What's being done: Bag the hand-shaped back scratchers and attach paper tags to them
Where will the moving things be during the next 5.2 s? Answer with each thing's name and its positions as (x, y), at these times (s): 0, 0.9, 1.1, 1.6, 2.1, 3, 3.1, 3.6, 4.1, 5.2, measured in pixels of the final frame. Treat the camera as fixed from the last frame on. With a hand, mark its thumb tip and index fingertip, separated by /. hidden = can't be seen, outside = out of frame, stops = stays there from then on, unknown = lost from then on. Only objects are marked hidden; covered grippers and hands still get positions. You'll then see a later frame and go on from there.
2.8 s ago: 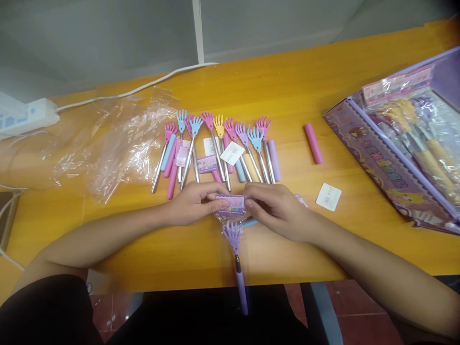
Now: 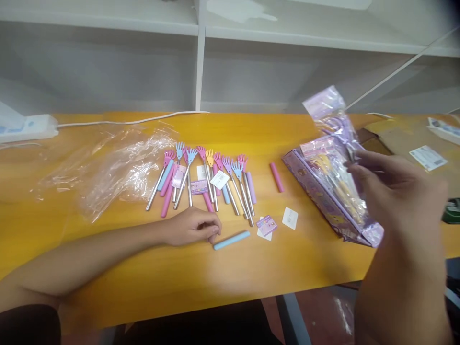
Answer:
purple hand-shaped back scratcher: (235, 186) (235, 186) (235, 186) (236, 188) (259, 176) (259, 183) (259, 183) (261, 187) (262, 188) (269, 187)
purple handle grip: (252, 188) (252, 188) (252, 188) (252, 188) (252, 188) (252, 188) (252, 188) (262, 206) (252, 210) (221, 206)
left hand: (218, 231)/(217, 239) (216, 234)/(216, 242) (216, 234)/(217, 242) (216, 235)/(218, 242) (216, 235)/(217, 242) (216, 235)/(217, 242) (216, 235)/(217, 242) (217, 235)/(217, 242) (218, 236)/(220, 237) (215, 215)/(217, 224)

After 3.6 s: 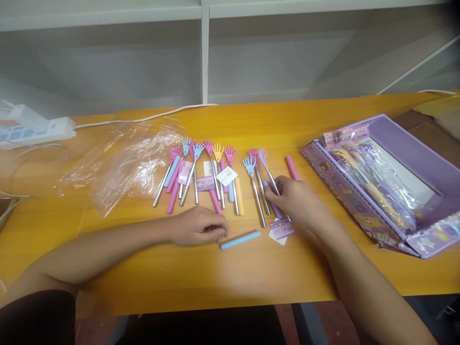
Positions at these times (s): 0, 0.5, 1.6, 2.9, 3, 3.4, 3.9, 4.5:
purple hand-shaped back scratcher: (273, 182) (274, 183) (282, 183) (303, 190) (301, 190) (301, 191) (300, 199) (285, 197)
purple handle grip: (273, 203) (257, 210) (224, 202) (236, 200) (235, 202) (235, 208) (228, 211) (226, 208)
left hand: (223, 233)/(223, 241) (224, 234)/(227, 235) (219, 213)/(223, 222) (220, 204)/(224, 215) (221, 206)/(224, 215) (223, 212)/(224, 219) stops
right hand: (264, 186)/(277, 195) (254, 191)/(263, 198) (281, 175)/(273, 186) (310, 179)/(289, 189) (310, 179)/(289, 190) (305, 180)/(288, 193) (298, 194)/(278, 204) (271, 196)/(251, 202)

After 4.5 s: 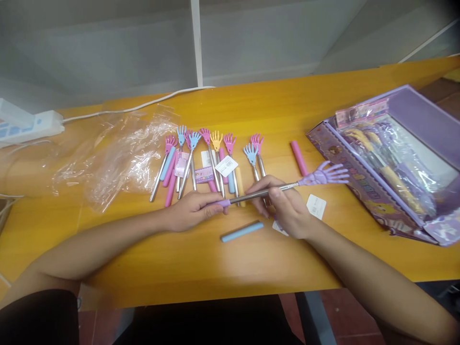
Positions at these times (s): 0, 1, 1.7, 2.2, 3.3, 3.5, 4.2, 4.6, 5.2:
purple hand-shaped back scratcher: (289, 187) (276, 186) (264, 192) (256, 198) (242, 205) (244, 206) (246, 205) (247, 203) (250, 197)
purple handle grip: (221, 203) (221, 202) (220, 205) (218, 207) (214, 212) (216, 213) (217, 208) (219, 208) (222, 207)
left hand: (225, 206)/(225, 214) (221, 207)/(229, 208) (223, 208)/(230, 208) (224, 210)/(231, 212) (227, 217)/(230, 222) (227, 218)/(229, 220) (225, 212)/(232, 213) stops
right hand: (273, 187)/(251, 193) (321, 153)/(302, 169) (301, 167)/(285, 179) (287, 180)/(276, 188) (263, 191)/(254, 197) (264, 188)/(256, 195) (270, 193)/(257, 201) (268, 189)/(256, 198) (268, 175)/(264, 173)

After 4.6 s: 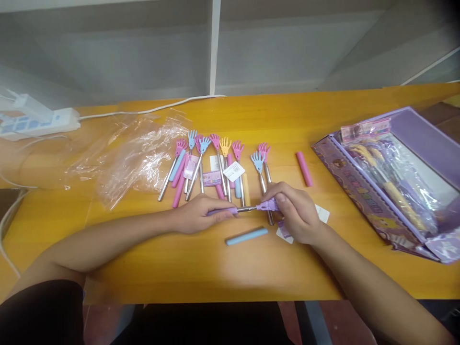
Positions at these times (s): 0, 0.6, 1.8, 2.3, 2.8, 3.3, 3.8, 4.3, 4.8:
purple hand-shaped back scratcher: (254, 208) (257, 202) (272, 209) (272, 210) (269, 219) (266, 220) (265, 221) (267, 214) (261, 196)
purple handle grip: (226, 211) (229, 210) (254, 235) (258, 234) (265, 252) (246, 242) (249, 246) (245, 234) (240, 201)
clear plastic bag: hidden hidden hidden (197, 91) (240, 175) (252, 170) (235, 208) (244, 184) (227, 177)
left hand: (232, 214)/(237, 218) (232, 217)/(228, 224) (156, 163)/(157, 152) (180, 155)/(193, 141) (226, 201)/(230, 189) (232, 216)/(234, 200) (227, 237)/(248, 209) (236, 235)/(245, 221) (228, 209)/(229, 197)
right hand: (275, 196)/(263, 204) (276, 182)/(272, 180) (277, 195)/(267, 205) (279, 187)/(273, 204) (261, 197)/(254, 197) (248, 205)/(247, 211) (246, 207)/(242, 210) (252, 192)/(253, 197) (258, 193)/(257, 189)

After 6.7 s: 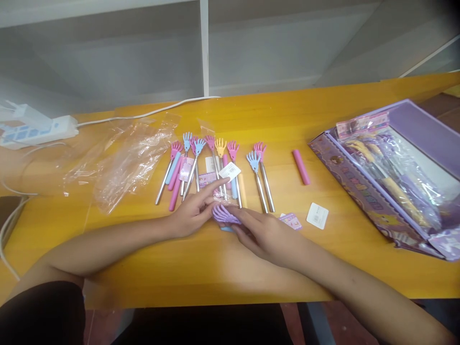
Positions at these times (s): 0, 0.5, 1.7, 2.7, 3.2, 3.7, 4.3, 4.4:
purple hand-shaped back scratcher: (239, 221) (240, 222) (242, 223) (248, 243) (251, 246) (277, 207) (247, 200) (247, 203)
clear plastic bag: (215, 171) (215, 172) (216, 181) (194, 177) (186, 175) (134, 185) (123, 191) (122, 203)
left hand: (220, 205)/(228, 179) (221, 208)/(232, 184) (221, 214)/(237, 189) (209, 232)/(225, 191) (209, 230)/(220, 194) (220, 222)/(214, 189) (221, 213)/(217, 184) (223, 214)/(222, 187)
right hand: (237, 228)/(221, 206) (235, 229)/(221, 201) (238, 219)/(231, 201) (244, 233)/(226, 211) (244, 233)/(228, 207) (267, 214)/(257, 210) (251, 207)/(246, 211) (251, 209)/(255, 224)

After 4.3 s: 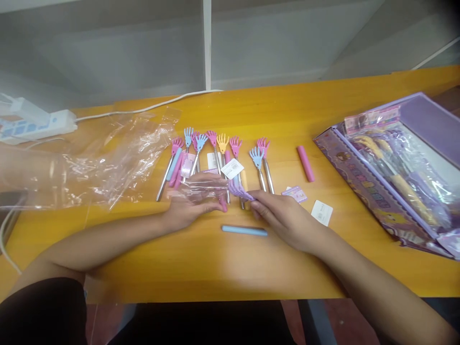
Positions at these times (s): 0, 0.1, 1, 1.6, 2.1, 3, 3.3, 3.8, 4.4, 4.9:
purple hand-shaped back scratcher: (249, 197) (250, 200) (238, 214) (236, 206) (216, 198) (209, 197) (210, 197) (215, 194) (221, 200) (217, 198)
purple handle grip: hidden hidden hidden hidden (229, 224) (212, 222) (212, 221) (224, 219) (240, 223) (234, 219)
clear plastic bag: (122, 187) (122, 199) (127, 154) (168, 141) (181, 138) (196, 149) (196, 149) (190, 150) (187, 156) (185, 156)
left hand: (223, 210)/(220, 181) (225, 211)/(224, 184) (227, 217)/(232, 200) (229, 204)/(226, 200) (205, 177)/(207, 178) (206, 175)/(201, 179) (208, 176)/(204, 180) (208, 175)/(203, 181) (211, 186)/(211, 187) (213, 191)/(214, 198)
right hand: (253, 204)/(248, 208) (254, 206)/(258, 222) (237, 217)/(246, 218) (243, 214)/(251, 219) (246, 246)/(226, 225) (227, 243)/(211, 242) (222, 246)/(211, 238) (231, 246)/(223, 235) (258, 260)/(236, 251) (252, 263)/(231, 237)

